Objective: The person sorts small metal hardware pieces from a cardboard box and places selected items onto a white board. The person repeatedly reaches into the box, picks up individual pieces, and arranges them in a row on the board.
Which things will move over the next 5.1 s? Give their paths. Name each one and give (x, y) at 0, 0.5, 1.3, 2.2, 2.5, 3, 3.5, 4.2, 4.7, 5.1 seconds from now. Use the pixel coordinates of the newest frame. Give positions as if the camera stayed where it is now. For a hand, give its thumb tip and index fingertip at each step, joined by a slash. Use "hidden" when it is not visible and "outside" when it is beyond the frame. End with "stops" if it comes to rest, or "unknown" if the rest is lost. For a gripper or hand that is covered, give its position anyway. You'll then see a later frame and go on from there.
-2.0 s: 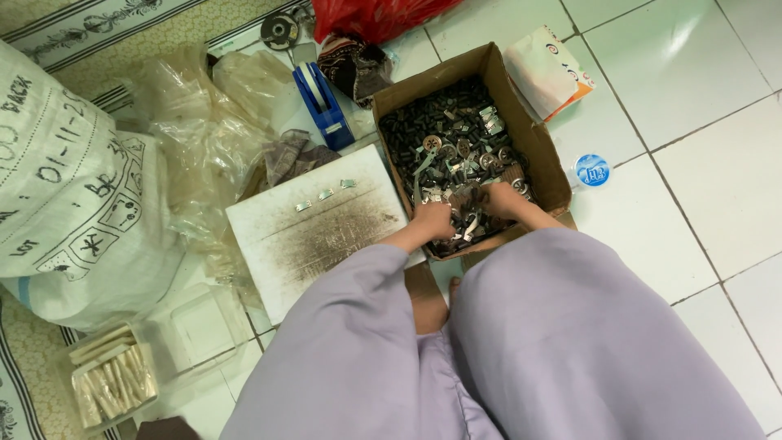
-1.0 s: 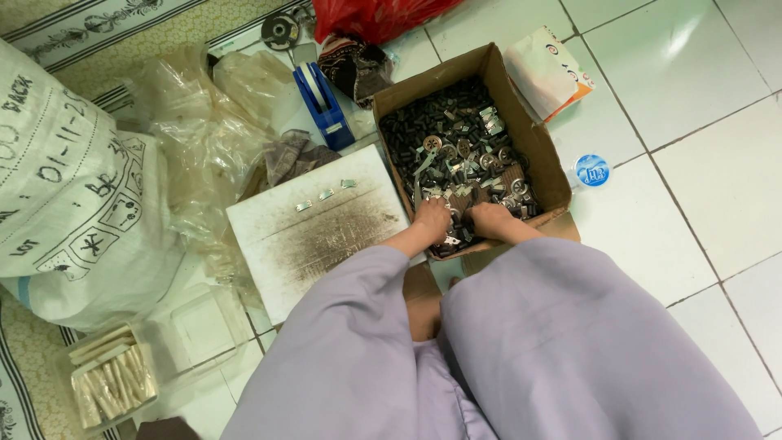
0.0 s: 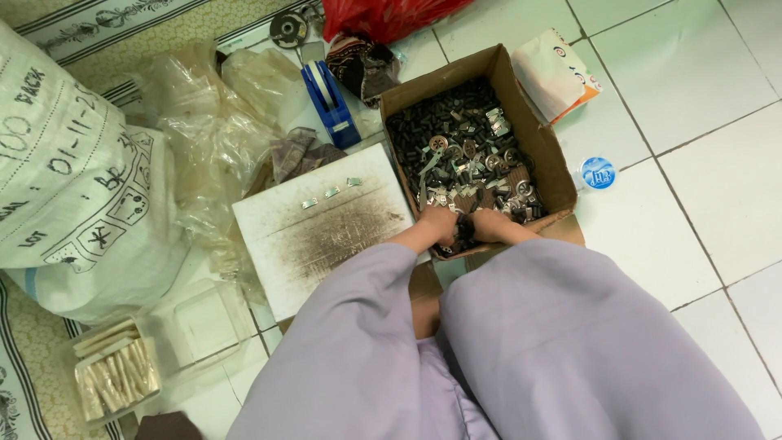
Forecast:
small silver metal clip: hidden hidden hidden hidden hidden hidden hidden (474, 176) (471, 174) (478, 158)
left hand: (449, 238)/(445, 228) (460, 225)/(453, 219) (462, 176)/(462, 173) (457, 182)/(468, 165) (461, 182)/(462, 178) (461, 186)/(466, 171) (454, 178)/(456, 178) (461, 191)/(468, 182) (465, 187)/(465, 181) (468, 164)/(466, 168)
right hand: (475, 234)/(474, 229) (468, 223)/(469, 218) (479, 177)/(477, 170) (473, 184)/(474, 171) (477, 186)/(475, 176) (485, 189)/(484, 178) (478, 188)/(475, 176) (474, 185)/(474, 174) (475, 184)/(476, 172) (486, 154)/(491, 147)

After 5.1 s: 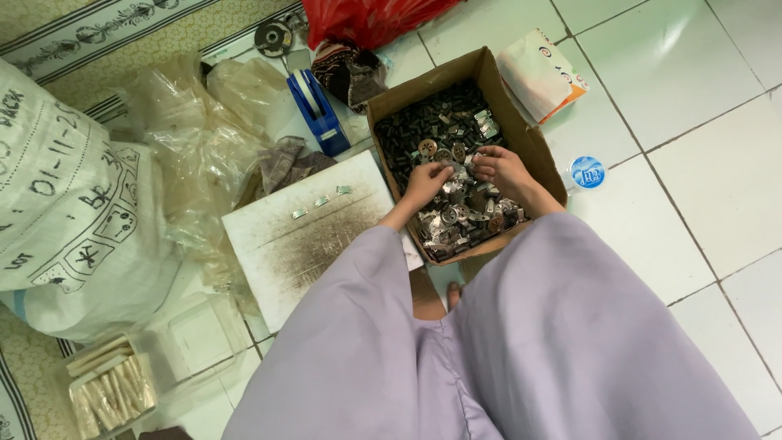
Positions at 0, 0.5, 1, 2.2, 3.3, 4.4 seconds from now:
small silver metal clip: (466, 161) (455, 163) (426, 164) (373, 196) (374, 207) (374, 207)
left hand: (454, 169)/(453, 172) (446, 168)/(448, 169) (415, 164)/(418, 167) (380, 203)/(374, 189) (464, 199)/(466, 184) (448, 197)/(442, 187)
right hand: (472, 158)/(477, 150) (461, 159)/(463, 151) (431, 160)/(434, 160) (388, 196)/(391, 189) (475, 203)/(469, 182) (461, 196)/(459, 182)

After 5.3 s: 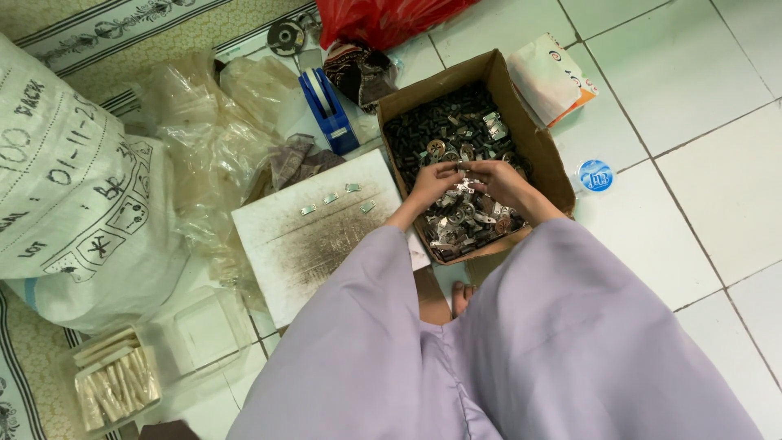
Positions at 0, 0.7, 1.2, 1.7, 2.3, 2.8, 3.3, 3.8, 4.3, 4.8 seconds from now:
small silver metal clip: (461, 169) (461, 163) (460, 153) (420, 163) (342, 192) (341, 192) (339, 195) (342, 193) (345, 197) (348, 200)
left hand: (465, 174)/(458, 164) (462, 170)/(456, 163) (459, 151)/(453, 146) (425, 167)/(422, 155) (351, 199)/(353, 193) (356, 204)/(350, 190) (363, 204)/(345, 183) (356, 200)/(351, 189) (354, 188)/(349, 176) (468, 186)/(465, 162)
right hand: (468, 165)/(460, 163) (459, 166)/(462, 158) (467, 153)/(469, 149) (426, 164)/(426, 161) (372, 172)/(369, 167) (361, 181)/(358, 181) (366, 197)/(354, 182) (368, 195)/(365, 184) (369, 176)/(367, 166) (463, 177)/(461, 148)

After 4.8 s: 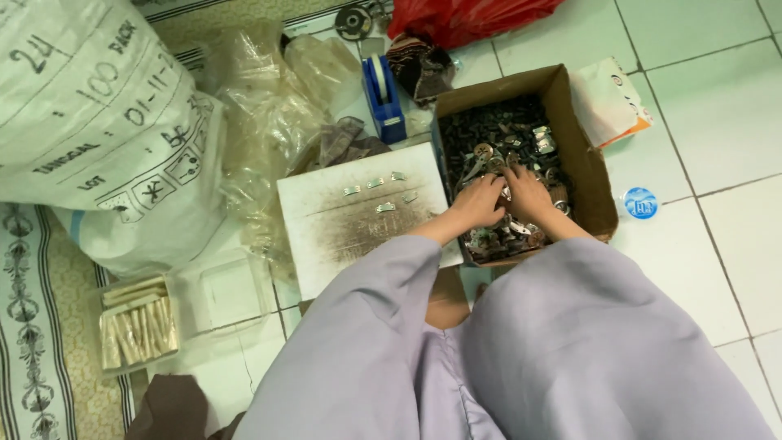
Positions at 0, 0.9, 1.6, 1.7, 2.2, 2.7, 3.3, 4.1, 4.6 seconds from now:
small silver metal clip: hidden hidden hidden (496, 187) (503, 169) (500, 159) (493, 157) (390, 163) (377, 188)
left hand: (503, 208)/(504, 183) (479, 207)/(482, 184) (482, 207)/(483, 192) (494, 198)/(489, 178) (499, 169)/(494, 166) (497, 161)/(493, 158) (490, 161)/(486, 163) (389, 167)/(386, 165) (380, 193)/(373, 193)
right hand: (499, 198)/(502, 169) (494, 201)/(496, 184) (499, 194)/(499, 190) (499, 186)/(498, 183) (506, 170)/(502, 171) (504, 162)/(503, 159) (502, 156)/(496, 152) (396, 166)/(394, 163) (387, 192)/(388, 189)

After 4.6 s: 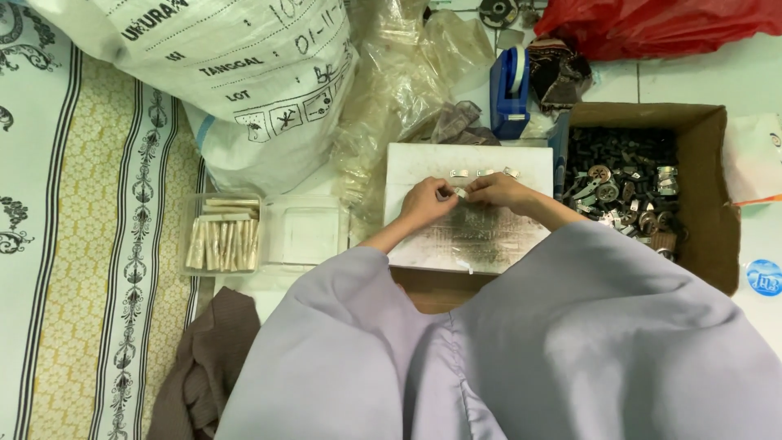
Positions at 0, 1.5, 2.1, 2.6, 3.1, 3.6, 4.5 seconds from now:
small silver metal clip: (461, 192) hidden (441, 217) stops
left hand: (459, 197)/(451, 194) (507, 186)/(510, 175) (547, 252)/(559, 241) (540, 254)/(549, 238) (546, 252)/(547, 214) (545, 257)/(548, 227) (578, 239)/(576, 230)
right hand: (465, 198)/(466, 194) (511, 182)/(512, 167) (568, 268)/(576, 241) (557, 249)/(568, 241) (555, 243)/(575, 227) (553, 242)/(564, 225) (577, 226)/(584, 218)

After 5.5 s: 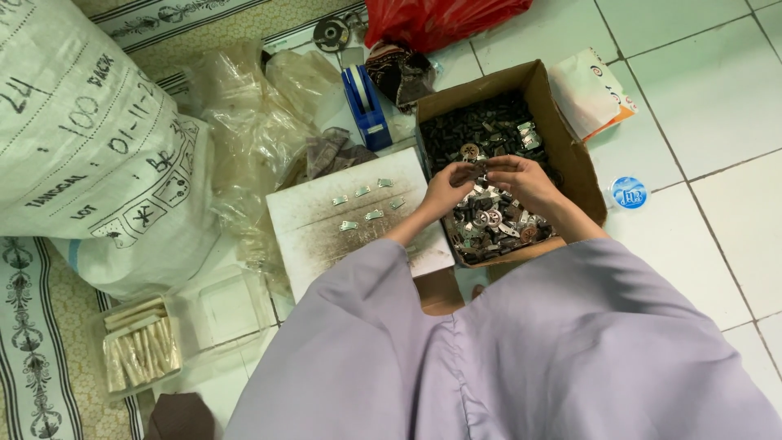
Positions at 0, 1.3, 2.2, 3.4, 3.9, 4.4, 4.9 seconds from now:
small silver metal clip: (480, 169) (386, 215) (393, 209) (396, 205) (387, 216) stops
left hand: (475, 182)/(475, 166) (397, 216)/(392, 219) (403, 215)/(400, 206) (407, 212)/(398, 196) (479, 199)/(476, 178) (456, 224)/(462, 195) (455, 221)/(456, 217)
right hand: (487, 175)/(487, 162) (422, 195)/(423, 189) (410, 188)/(409, 185) (414, 209)/(402, 186) (502, 175)/(507, 156) (500, 225)/(502, 199) (498, 226)/(494, 215)

